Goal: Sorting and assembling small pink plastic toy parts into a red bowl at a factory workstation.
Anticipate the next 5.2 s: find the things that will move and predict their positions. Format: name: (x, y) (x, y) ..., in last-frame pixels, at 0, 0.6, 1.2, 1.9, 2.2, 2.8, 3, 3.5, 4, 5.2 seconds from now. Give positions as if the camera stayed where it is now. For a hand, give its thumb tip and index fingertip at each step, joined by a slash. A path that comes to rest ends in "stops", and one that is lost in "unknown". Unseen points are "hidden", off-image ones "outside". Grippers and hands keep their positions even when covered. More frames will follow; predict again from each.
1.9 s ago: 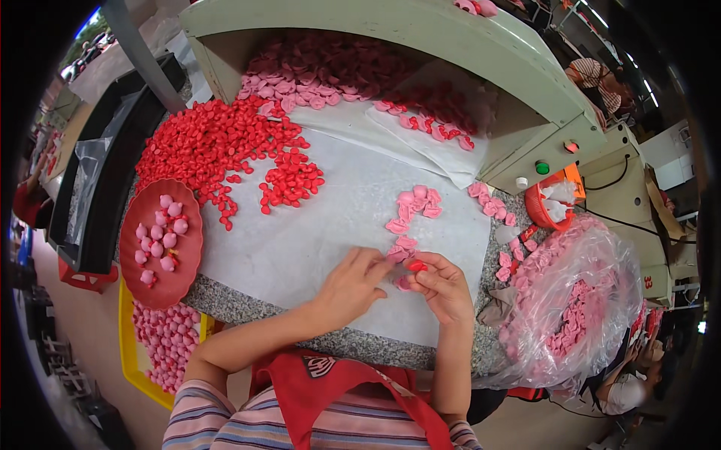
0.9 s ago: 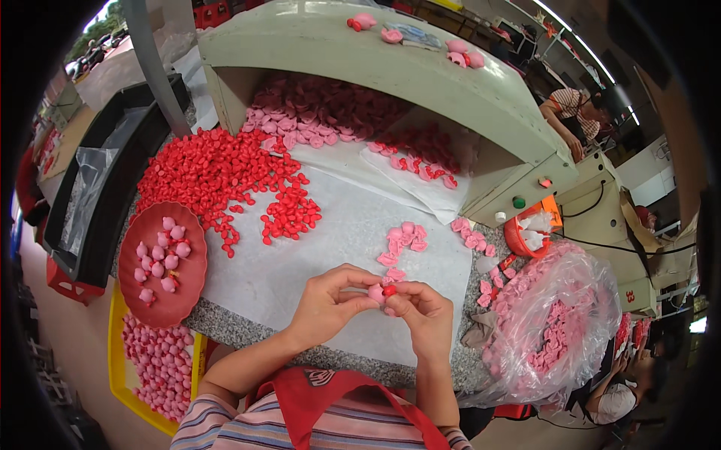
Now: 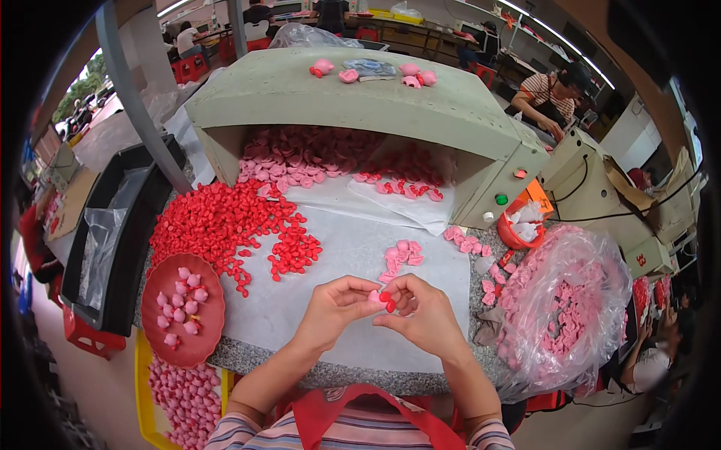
red plastic toy piece: (388, 300) (386, 296) (424, 281) hidden hidden hidden hidden hidden hidden hidden
pink plastic shell: (375, 297) (374, 294) (415, 277) hidden hidden hidden hidden hidden hidden hidden
red plastic toy piece: hidden hidden hidden hidden hidden (416, 274) (399, 280) (391, 290) (388, 293) (398, 312)
pink plastic shell: hidden hidden hidden hidden hidden hidden (389, 293) (373, 292) (377, 296) (387, 309)
left hand: (376, 306)/(377, 287) (378, 302)/(376, 284) (417, 281)/(418, 271) (336, 219)/(337, 206) (305, 286)/(304, 276) (385, 279)/(385, 271) (389, 289)/(391, 284) (373, 300)/(378, 286) (374, 300)/(380, 287) (386, 315)/(385, 305)
right hand: (375, 316)/(387, 292) (375, 301)/(390, 290) (414, 282)/(426, 275) (343, 273)/(340, 264) (313, 245)/(311, 235) (412, 281)/(412, 270) (400, 285)/(399, 270) (389, 298)/(389, 285) (386, 300)/(387, 288) (385, 317)/(398, 303)

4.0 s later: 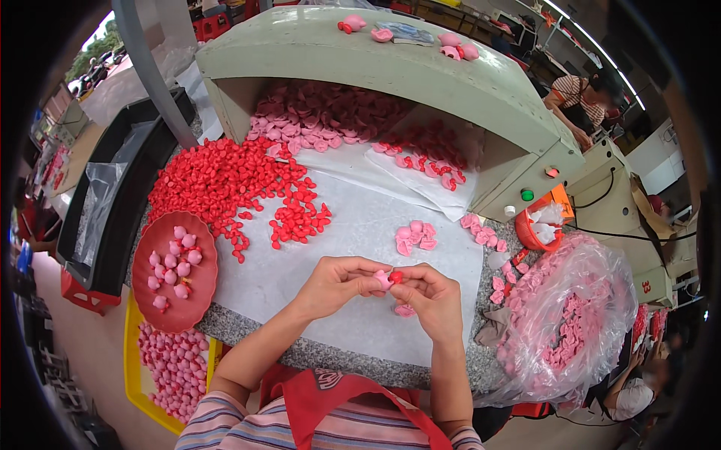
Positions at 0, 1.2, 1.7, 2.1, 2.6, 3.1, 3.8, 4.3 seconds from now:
red plastic toy piece: (395, 277) (404, 299) (394, 293) (404, 279) hidden hidden hidden hidden
pink plastic shell: (383, 279) (392, 295) (381, 290) (394, 272) hidden hidden hidden hidden
red plastic toy piece: hidden hidden hidden hidden hidden (347, 211) (413, 283) (384, 285)
pink plastic shell: hidden hidden hidden hidden hidden hidden (384, 272) (370, 288)
left hand: (379, 283)/(388, 269) (390, 302)/(391, 290) (381, 297)/(379, 284) (392, 279)/(389, 267) (382, 157)/(382, 152) (343, 270)/(346, 261) (383, 278)/(387, 263) (365, 294)/(371, 275)
right hand: (393, 285)/(395, 272) (389, 304)/(405, 290) (381, 299)/(399, 287) (394, 278)/(406, 272) (396, 224)/(401, 215) (345, 217)/(340, 206) (415, 284)/(413, 269) (387, 290)/(382, 283)

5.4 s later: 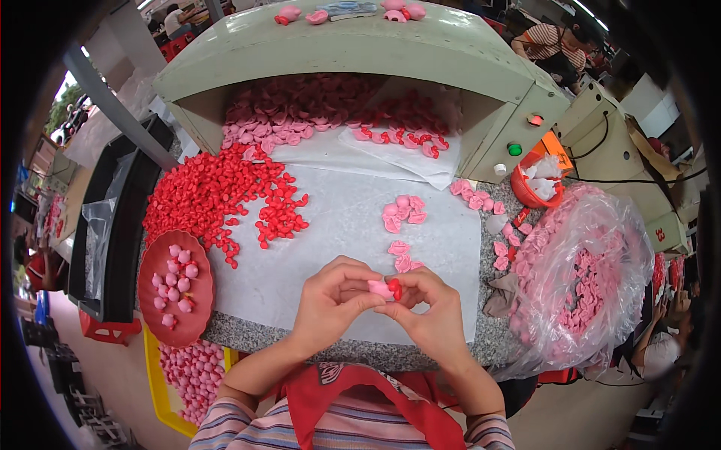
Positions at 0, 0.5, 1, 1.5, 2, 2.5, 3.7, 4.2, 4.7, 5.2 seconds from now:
red plastic toy piece: (394, 289) (390, 312) (377, 313) (381, 321) (377, 306) (377, 320) (527, 325) (479, 310) (496, 306) (431, 281)
pink plastic shell: (380, 289) (373, 309) (363, 304) (366, 318) (361, 304) (361, 311) (493, 312) (471, 312) (469, 237) (469, 237)
left hand: (378, 297)/(376, 275) (372, 319)/(372, 301) (362, 315)/(364, 293) (365, 329)/(363, 312) (360, 315)/(361, 295) (362, 323)/(361, 303) (495, 301)/(502, 295) (473, 306)/(472, 301) (420, 223)/(420, 212) (403, 293)/(408, 283)
right hand: (380, 304)/(391, 285) (379, 329)/(387, 301) (369, 329)/(377, 299) (367, 330)/(380, 316) (380, 329)/(381, 305) (380, 335)/(379, 317) (532, 330)/(530, 318) (482, 315)/(476, 303) (495, 313)/(493, 301) (430, 288)/(430, 278)

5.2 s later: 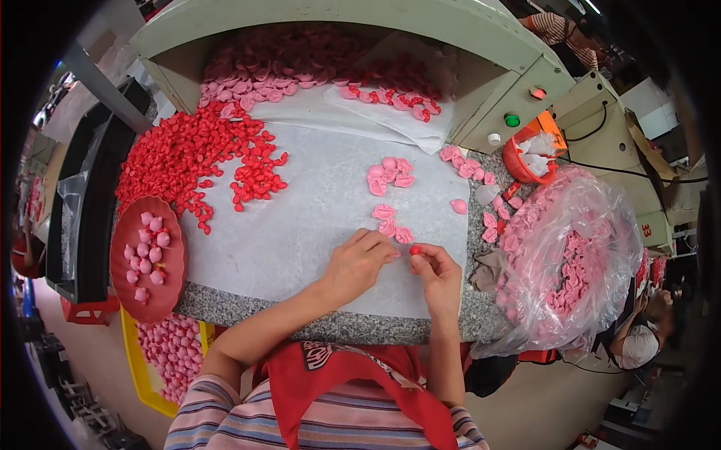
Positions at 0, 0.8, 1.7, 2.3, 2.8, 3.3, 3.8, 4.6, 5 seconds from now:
red plastic toy piece: (416, 250) (398, 278) (382, 273) (369, 148) hidden hidden hidden hidden hidden
pink plastic shell: (384, 264) (382, 280) (368, 267) (358, 152) hidden hidden hidden hidden hidden
red plastic toy piece: hidden hidden hidden hidden hidden hidden (348, 237) (359, 246) (360, 247)
left hand: (385, 262)/(391, 251) (375, 287)/(380, 272) (363, 272)/(363, 257) (355, 153)/(356, 142) (281, 94)/(283, 82) (318, 82)/(323, 77) (311, 85)/(313, 81) (329, 253)/(338, 231) (333, 254)/(337, 225)
right hand: (414, 258)/(415, 247) (395, 290)/(395, 276) (360, 282)/(382, 268) (363, 165)/(372, 146) (318, 194)/(313, 181) (297, 176)/(290, 169) (348, 241)/(345, 226) (354, 253)/(355, 234) (357, 255)/(360, 236)

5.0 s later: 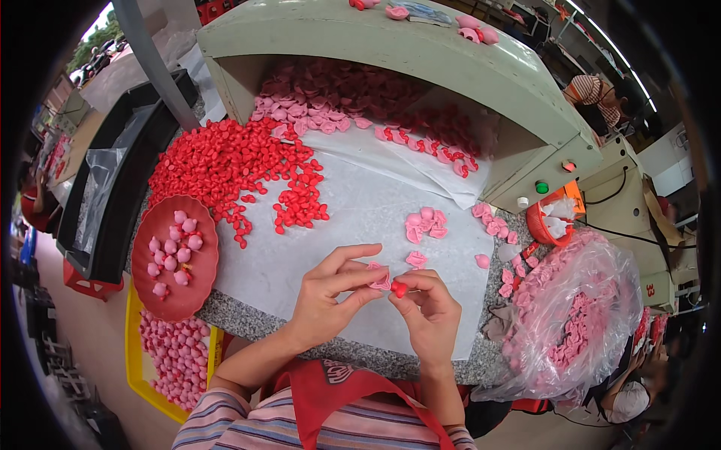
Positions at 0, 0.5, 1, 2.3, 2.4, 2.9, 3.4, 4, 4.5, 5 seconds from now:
red plastic toy piece: (399, 289) (396, 294) (398, 294) (397, 281) (408, 270) hidden hidden hidden hidden hidden
pink plastic shell: (381, 281) (381, 294) (379, 292) (385, 275) (396, 263) hidden hidden hidden hidden hidden
red plastic toy piece: hidden hidden hidden hidden hidden hidden (340, 201) (447, 273) (419, 303) (396, 303)
pink plastic shell: (416, 259) (416, 259) (416, 259) (416, 259) (416, 259) (416, 259) (416, 259) (395, 270) (376, 280) (382, 302)
left hand: (374, 292)/(384, 267) (375, 303)/(385, 283) (376, 296)/(379, 281) (382, 276)/(384, 267) (395, 262)/(396, 255) (420, 137)/(420, 130) (310, 230)/(311, 221) (408, 261)/(417, 251) (366, 284)/(375, 274) (373, 305)/(383, 290)
right hand: (394, 296)/(401, 280) (395, 301)/(400, 285) (391, 305)/(398, 288) (383, 279)/(397, 273) (392, 270)/(407, 260) (399, 265)/(404, 253) (344, 209)/(343, 197) (445, 277)/(448, 264) (417, 308)/(423, 297) (394, 313)/(397, 292)

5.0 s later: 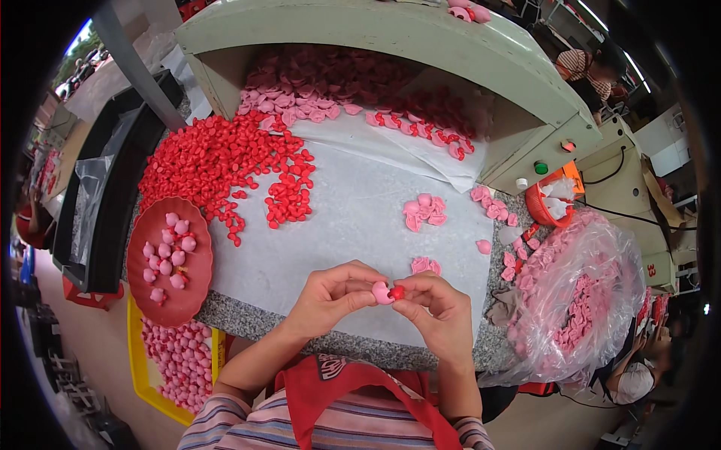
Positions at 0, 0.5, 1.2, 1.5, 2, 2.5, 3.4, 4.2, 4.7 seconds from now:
red plastic toy piece: (397, 292) (387, 291) (446, 220) hidden hidden hidden hidden hidden hidden
pink plastic shell: (382, 292) (374, 284) (436, 213) hidden hidden hidden hidden hidden hidden
red plastic toy piece: hidden hidden hidden hidden hidden (461, 236) (393, 282) (395, 293) (394, 288)
pink plastic shell: (420, 264) (420, 264) (420, 264) (420, 264) (420, 264) (405, 270) (372, 282) (381, 285) (381, 282)
left hand: (373, 296)/(382, 281) (376, 298)/(375, 282) (429, 219)/(430, 207) (435, 123)/(436, 121) (278, 195)/(276, 179) (419, 275)/(425, 263) (373, 289)/(373, 268) (380, 294)/(379, 279) (382, 287)/(378, 277)
right hand: (395, 304)/(397, 281) (385, 306)/(393, 281) (422, 242)/(448, 213) (429, 243)/(442, 221) (318, 181)/(315, 170) (459, 238)/(458, 227) (391, 290)/(395, 275) (381, 307)/(396, 289) (382, 288)/(397, 283)

